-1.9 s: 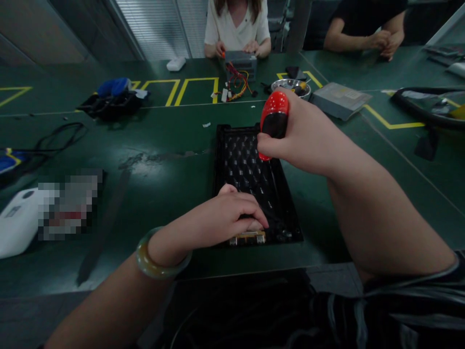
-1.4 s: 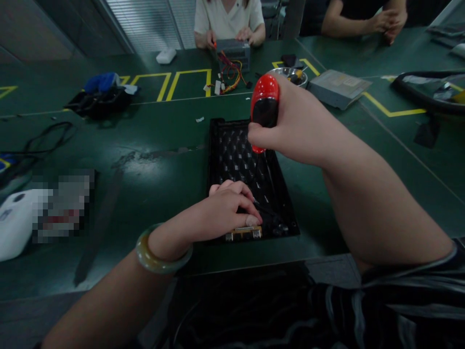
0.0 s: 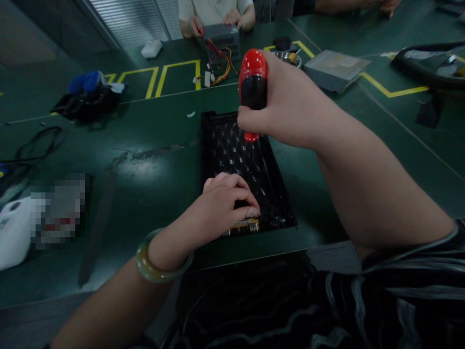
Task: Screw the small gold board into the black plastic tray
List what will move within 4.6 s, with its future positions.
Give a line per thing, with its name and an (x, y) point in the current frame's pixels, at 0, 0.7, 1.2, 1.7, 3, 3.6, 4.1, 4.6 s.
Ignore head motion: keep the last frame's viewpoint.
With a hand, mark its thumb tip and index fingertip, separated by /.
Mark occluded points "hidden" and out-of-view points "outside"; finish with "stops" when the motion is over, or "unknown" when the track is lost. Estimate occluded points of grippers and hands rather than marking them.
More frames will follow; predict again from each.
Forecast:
red and black screwdriver: (253, 102) (266, 80) (244, 148) (251, 140) (232, 149) (229, 159) (233, 155) (238, 173)
left hand: (257, 211)/(256, 211) (248, 214)/(252, 213) (250, 216)/(253, 215) (250, 215)/(252, 214) (249, 219)/(251, 213) stops
right hand: (248, 113)/(254, 95) (252, 90)/(263, 71) (233, 171)/(225, 149) (242, 169)/(228, 147) (228, 181)/(216, 154) (232, 193)/(224, 163) (223, 204)/(219, 164) (230, 233)/(207, 175)

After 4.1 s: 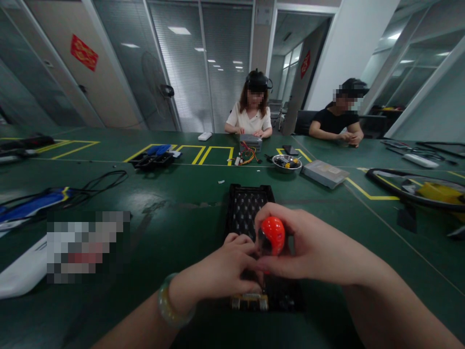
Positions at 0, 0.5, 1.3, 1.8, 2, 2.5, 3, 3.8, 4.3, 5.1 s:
red and black screwdriver: (270, 238) (273, 250) (272, 241) (272, 237) (267, 240) (310, 205) (313, 209) (311, 209) (287, 235) (284, 243)
left hand: (262, 295)/(262, 285) (262, 293)/(263, 278) (261, 293)/(262, 286) (261, 294)/(262, 288) (260, 294)/(261, 285) (263, 294)/(264, 289) (246, 236)/(246, 236) (255, 246)/(256, 244) (262, 234)/(261, 234) (263, 235)/(259, 236)
right hand: (263, 268)/(261, 241) (266, 290)/(254, 247) (275, 273)/(259, 260) (273, 266)/(262, 255) (267, 269)/(263, 253) (304, 184)/(308, 191) (314, 190)/(315, 194) (310, 191)/(313, 198) (273, 230)/(271, 221) (271, 239)/(268, 233)

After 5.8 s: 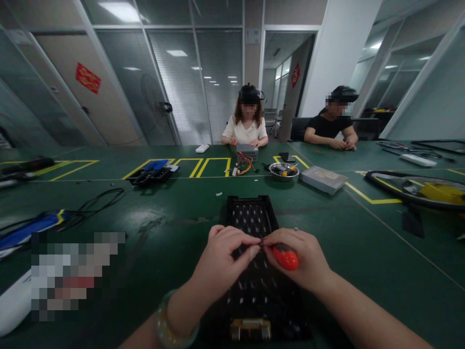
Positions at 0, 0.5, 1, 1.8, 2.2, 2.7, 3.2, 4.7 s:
red and black screwdriver: (281, 255) (281, 261) (278, 264) (276, 267) (276, 267) (290, 248) (318, 232) (301, 266)
left hand: (257, 249)/(261, 244) (258, 249)/(259, 243) (256, 250)/(258, 245) (257, 250)/(257, 244) (257, 250)/(257, 245) (258, 258)/(258, 252) (273, 316)/(275, 313) (272, 327)/(271, 315)
right hand: (268, 249)/(266, 246) (268, 252)/(264, 248) (269, 251)/(263, 248) (269, 253)/(263, 248) (269, 254)/(262, 248) (269, 246)/(272, 239) (302, 217)/(305, 222) (289, 301)/(280, 263)

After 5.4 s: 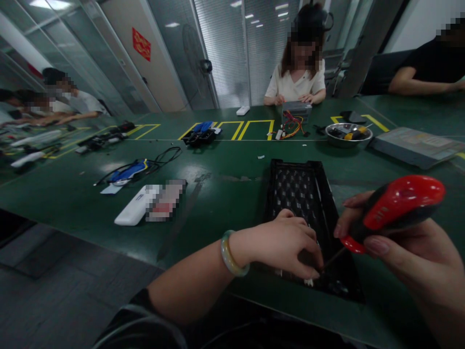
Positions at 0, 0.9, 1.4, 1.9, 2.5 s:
red and black screwdriver: (381, 215) (401, 181) (314, 215) (311, 220) (316, 218)
left hand: (320, 280)/(319, 270) (304, 221)/(301, 220) (276, 198)/(271, 177) (276, 198)/(270, 177) (276, 188)/(267, 176)
right hand: (361, 236)/(351, 208) (377, 184)/(390, 172) (325, 213)/(301, 210) (323, 217)/(299, 216) (328, 206)/(330, 193)

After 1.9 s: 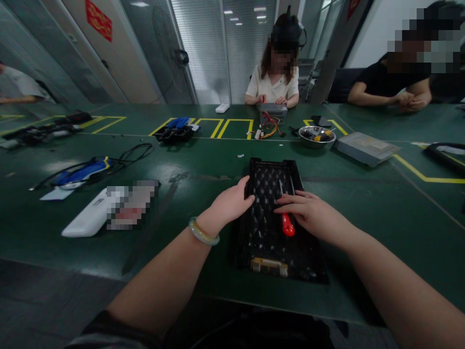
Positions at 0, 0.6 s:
right hand: (296, 212)/(275, 212) (300, 201)/(302, 189)

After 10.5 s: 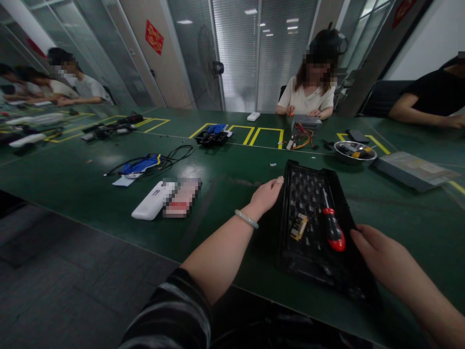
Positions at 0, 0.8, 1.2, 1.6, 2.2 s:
black plastic tray: (320, 228) (303, 221) stops
left hand: (282, 178)/(283, 183) (278, 188)/(277, 194) (278, 187)/(277, 193) (279, 187)/(278, 192) (287, 192)/(282, 188)
right hand: (352, 230)/(348, 235) (331, 217)/(334, 212) (316, 248)/(315, 247) (311, 263)/(318, 263) (314, 236)/(307, 232)

